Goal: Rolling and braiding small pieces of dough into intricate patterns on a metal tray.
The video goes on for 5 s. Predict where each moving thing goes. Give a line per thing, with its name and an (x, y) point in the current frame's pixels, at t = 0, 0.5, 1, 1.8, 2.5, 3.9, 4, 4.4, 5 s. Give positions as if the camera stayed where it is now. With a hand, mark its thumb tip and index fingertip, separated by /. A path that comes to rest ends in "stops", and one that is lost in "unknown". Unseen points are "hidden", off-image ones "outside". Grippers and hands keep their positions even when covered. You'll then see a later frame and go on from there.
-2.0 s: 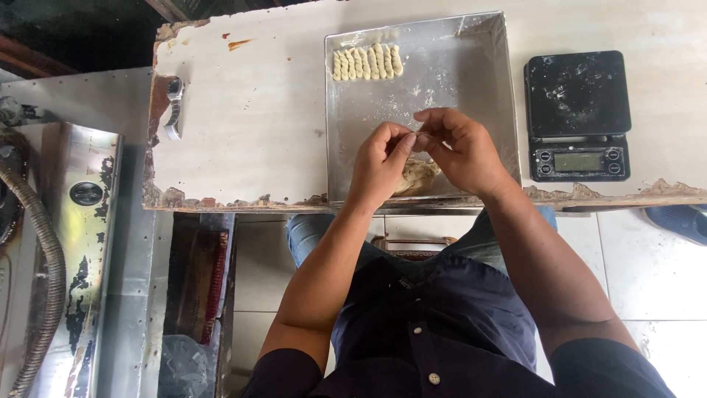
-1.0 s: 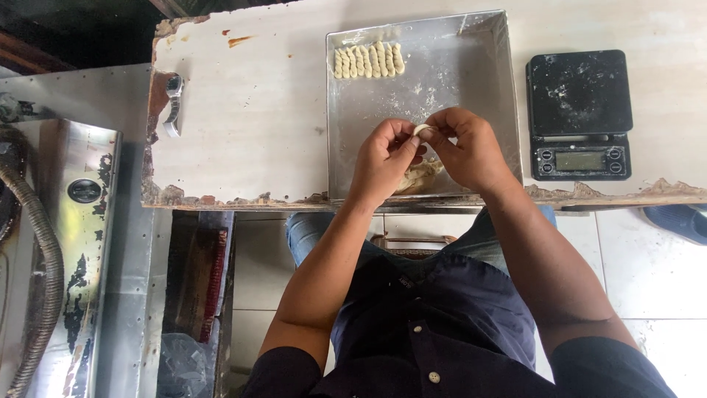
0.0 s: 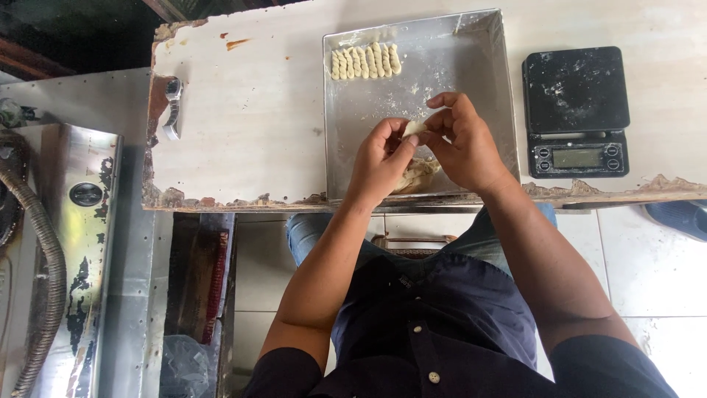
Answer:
right hand: (424, 134)/(432, 102) (425, 132)/(423, 120) (420, 135)/(425, 120) (426, 129)/(426, 111) (416, 132)/(416, 125) stops

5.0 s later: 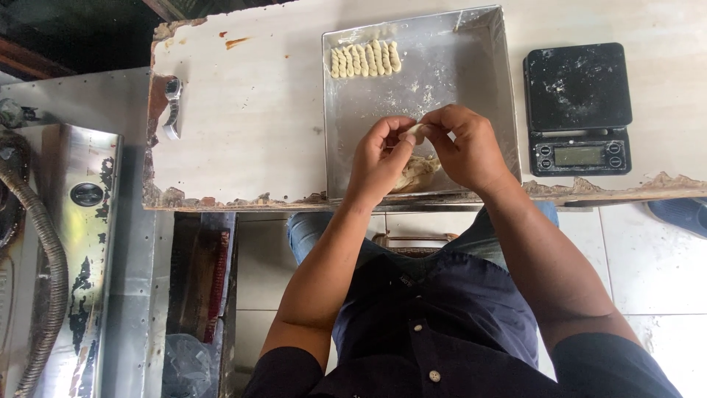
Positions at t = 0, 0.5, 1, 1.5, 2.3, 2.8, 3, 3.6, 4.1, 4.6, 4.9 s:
right hand: (424, 125)/(420, 121) (423, 132)/(430, 98) (421, 133)/(421, 113) (421, 138)/(423, 114) (417, 137)/(419, 116) (421, 132)/(419, 120) (425, 132)/(422, 127) (428, 136)/(425, 111) (421, 132)/(421, 119) stops

